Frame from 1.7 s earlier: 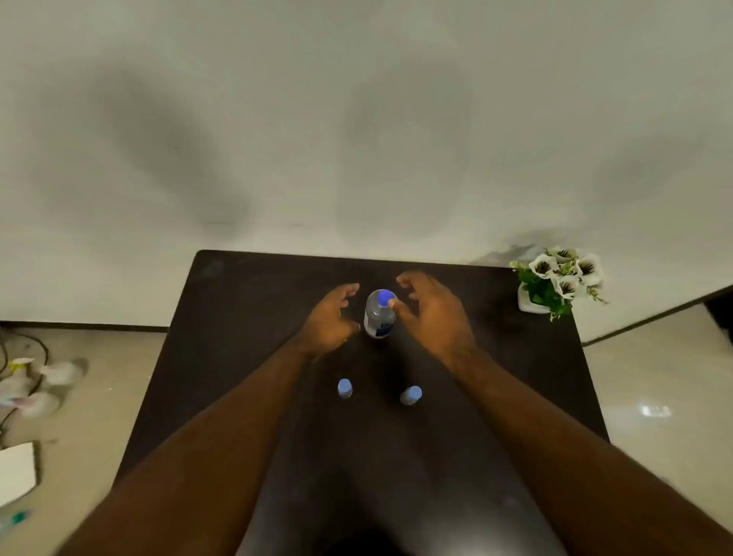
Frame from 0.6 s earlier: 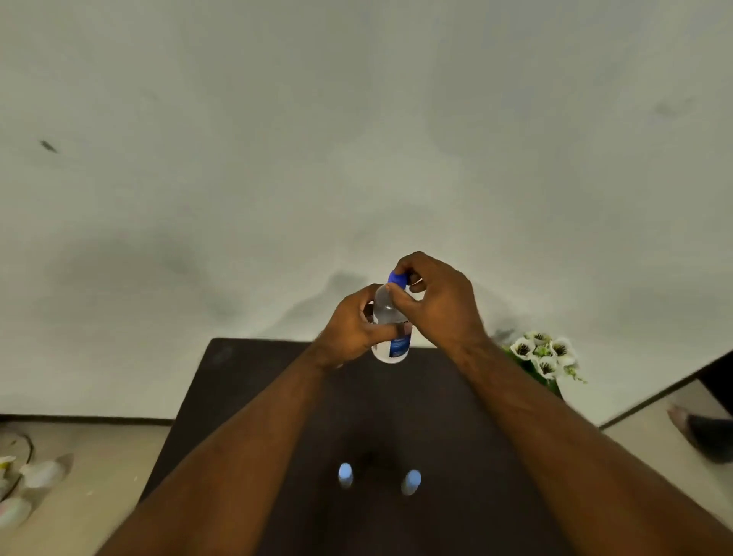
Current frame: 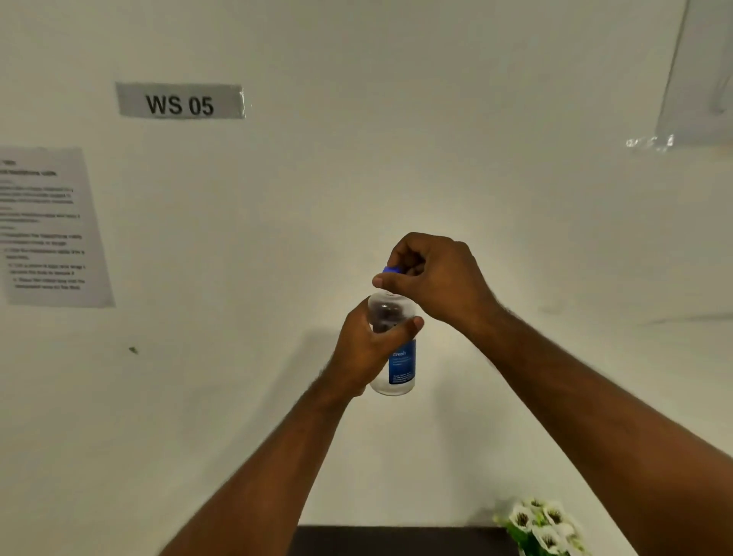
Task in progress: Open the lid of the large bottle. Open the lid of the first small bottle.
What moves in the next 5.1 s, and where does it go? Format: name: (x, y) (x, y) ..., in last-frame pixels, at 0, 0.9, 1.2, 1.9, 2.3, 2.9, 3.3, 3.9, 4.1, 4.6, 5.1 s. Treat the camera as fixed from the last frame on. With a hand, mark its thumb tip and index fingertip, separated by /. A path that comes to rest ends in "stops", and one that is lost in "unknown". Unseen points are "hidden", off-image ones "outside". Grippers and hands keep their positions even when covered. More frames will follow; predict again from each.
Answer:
large clear bottle with blue label: (393, 342) (395, 322) (396, 324) (401, 335) (400, 338) (392, 388) (373, 485) outside outside outside outside
dark blue bottle cap: (393, 274) (395, 248) (397, 250) (402, 262) (404, 265) (419, 296) (421, 447) outside outside outside outside
left hand: (414, 312)/(399, 297) (417, 289)/(399, 272) (420, 292)/(400, 273) (425, 304)/(407, 286) (425, 309)/(405, 289) (416, 366)/(400, 344) (400, 481)/(382, 448) outside outside outside outside
right hand: (374, 277)/(391, 267) (386, 252)/(405, 239) (385, 252)/(402, 243) (396, 270)/(397, 254) (388, 270)/(404, 256) (418, 302)/(418, 284) (413, 453)/(413, 434) outside outside outside outside

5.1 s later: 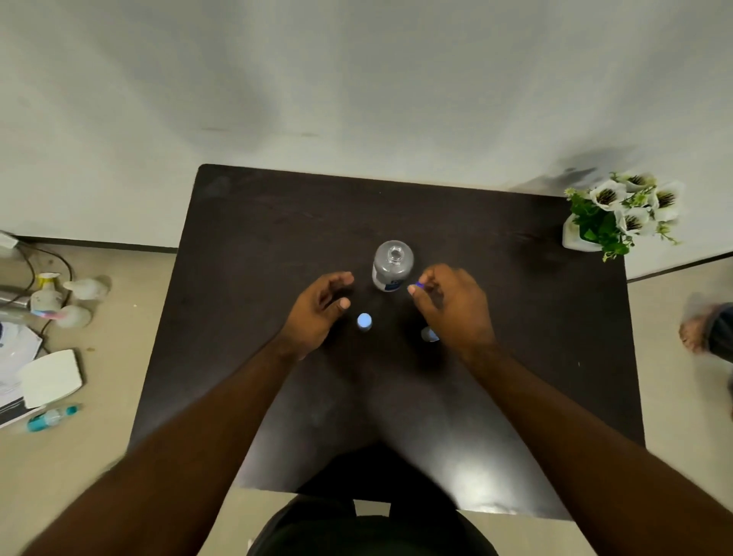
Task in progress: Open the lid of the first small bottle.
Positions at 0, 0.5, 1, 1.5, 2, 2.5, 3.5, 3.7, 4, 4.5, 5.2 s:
small clear bottle: (364, 326) (350, 327) (359, 290) outside hidden hidden hidden hidden hidden hidden (338, 139)
small light blue cap: (364, 320) (360, 301) (356, 277) hidden hidden hidden hidden hidden hidden hidden (559, 44)
left hand: (346, 305)/(348, 277) (367, 339)/(367, 318) (361, 302)/(362, 295) outside unknown
right hand: (413, 288)/(424, 286) (352, 321)/(357, 314) (344, 287)/(345, 271) unknown

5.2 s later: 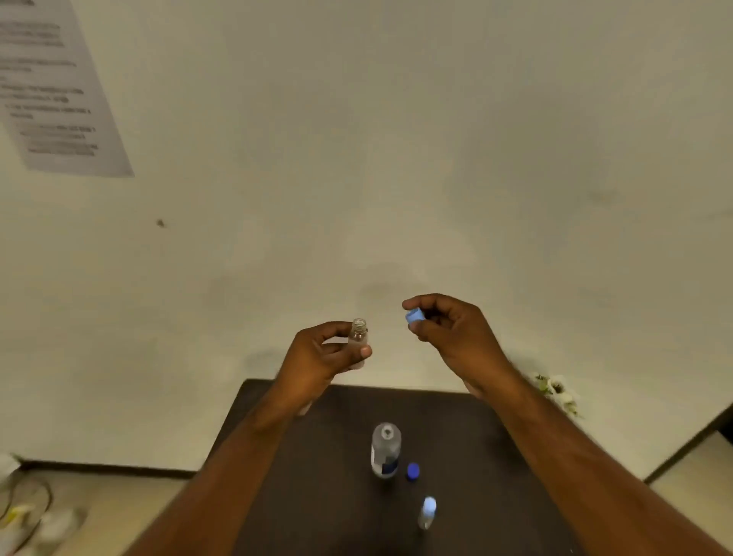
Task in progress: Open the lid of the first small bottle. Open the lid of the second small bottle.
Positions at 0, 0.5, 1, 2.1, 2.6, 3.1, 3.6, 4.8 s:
small clear bottle: (357, 343) (318, 463) (331, 514) stops
small light blue cap: (415, 316) (353, 467) (358, 514) hidden (359, 517) stops
small clear bottle: (425, 519) (425, 519) (425, 519) (425, 519) (425, 517) (456, 397) (500, 267) (499, 214)
small light blue cap: (429, 504) (429, 504) (429, 504) (429, 504) (431, 505) (466, 370) (520, 221) (528, 143)
left hand: (369, 347)/(365, 329) (324, 478)/(322, 455) (331, 529)/(336, 506) (400, 520)/(391, 483) (430, 516)/(427, 499) (455, 397)/(459, 400) (511, 264)/(511, 257) (509, 207)/(502, 204)
right hand: (411, 324)/(404, 307) (352, 478)/(349, 460) (357, 518)/(356, 511) (425, 503)/(432, 485) (427, 507)/(432, 497) (464, 376)/(463, 363) (509, 225)/(512, 194) (502, 151)/(533, 134)

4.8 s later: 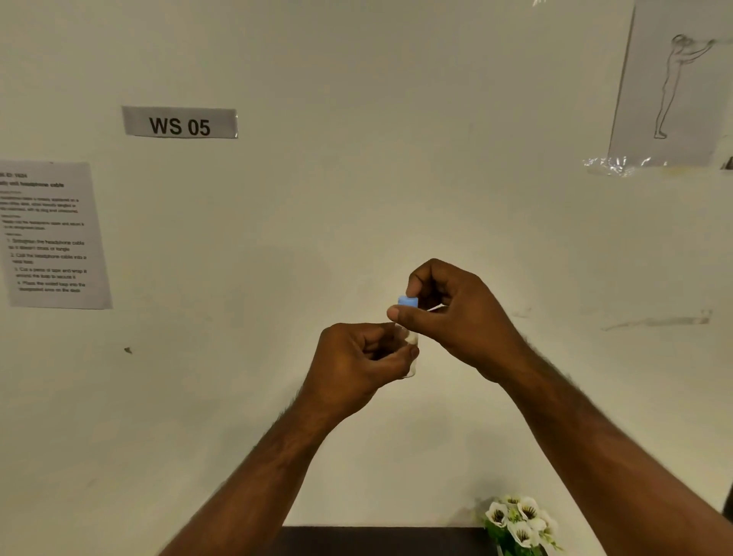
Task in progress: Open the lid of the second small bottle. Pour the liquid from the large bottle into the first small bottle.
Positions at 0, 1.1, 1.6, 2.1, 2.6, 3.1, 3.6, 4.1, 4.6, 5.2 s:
large clear bottle with blue label: outside outside outside outside outside outside outside outside outside (359, 555)
small clear bottle: (407, 350) (387, 348) (400, 461) outside outside outside stops
small light blue cap: (408, 304) (395, 286) (440, 431) outside outside outside stops
left hand: (410, 346)/(407, 342) (390, 356)/(387, 342) (410, 470)/(405, 451) outside outside outside outside outside outside outside
right hand: (391, 309)/(411, 297) (379, 290)/(382, 269) (435, 443)/(446, 431) outside outside outside outside outside outside outside/(359, 523)

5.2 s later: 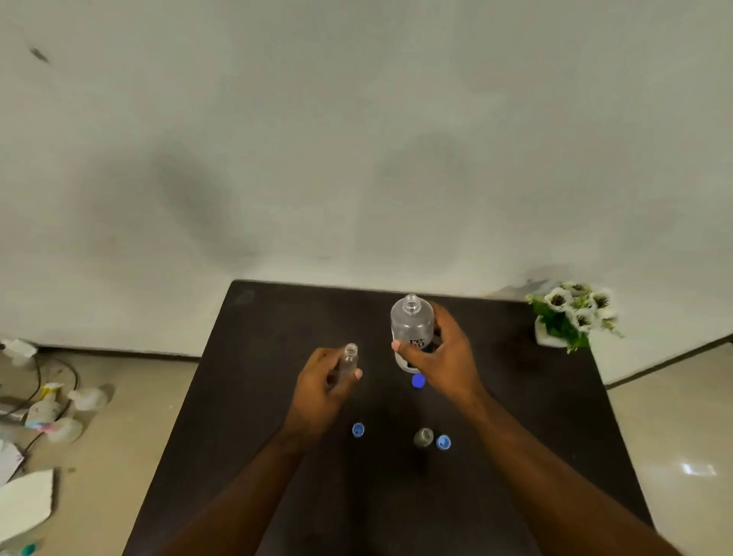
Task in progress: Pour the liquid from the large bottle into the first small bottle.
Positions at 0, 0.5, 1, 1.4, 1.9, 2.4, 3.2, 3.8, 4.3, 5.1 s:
large clear bottle with blue label: (412, 334) (579, 164) outside outside outside outside outside outside outside outside
small clear bottle: (348, 362) (486, 161) outside outside outside outside outside outside outside (666, 0)
left hand: (355, 371)/(356, 356) (504, 187)/(485, 154) (646, 59)/outside (691, 23)/outside outside outside (729, 45)/outside (708, 52)/outside (721, 47)/outside (698, 58)/outside
right hand: (394, 346)/(414, 306) (548, 206)/(601, 98) outside outside unknown

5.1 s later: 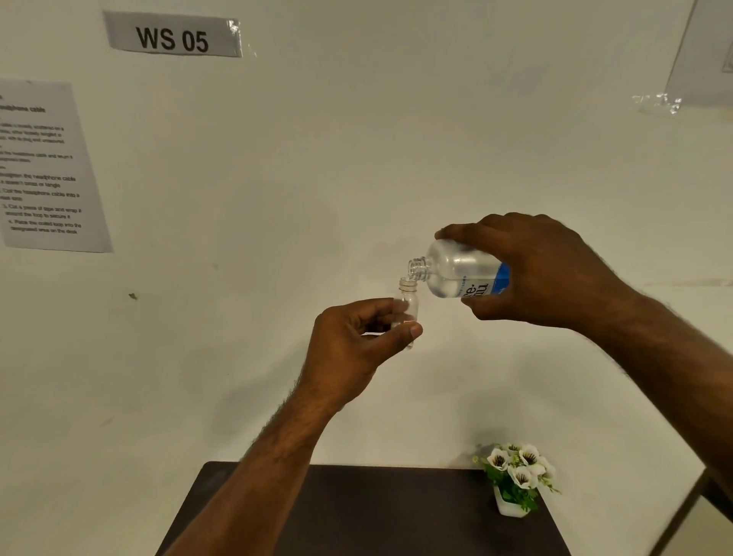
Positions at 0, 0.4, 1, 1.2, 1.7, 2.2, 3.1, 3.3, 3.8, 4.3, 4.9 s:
large clear bottle with blue label: (467, 271) (467, 270) (465, 267) (465, 269) (466, 267) (466, 267) (447, 318) (434, 358) (371, 466) (349, 524) (349, 540)
small clear bottle: (405, 311) (406, 310) (405, 310) (403, 311) (405, 310) (404, 310) (395, 334) (382, 356) (321, 479) outside outside
left hand: (417, 326)/(406, 302) (417, 325)/(407, 300) (415, 322)/(411, 300) (416, 324)/(411, 301) (418, 323)/(411, 298) (415, 325)/(410, 300) (404, 349)/(398, 327) (390, 371)/(386, 349) (329, 497)/(325, 471) outside outside
right hand: (471, 305)/(445, 235) (471, 305)/(445, 232) (470, 301)/(445, 230) (468, 303)/(443, 232) (469, 302)/(443, 230) (468, 302)/(444, 230) (434, 354)/(437, 285) (412, 384)/(423, 320) (353, 481)/(370, 427) (336, 548)/(351, 496) outside/(352, 516)

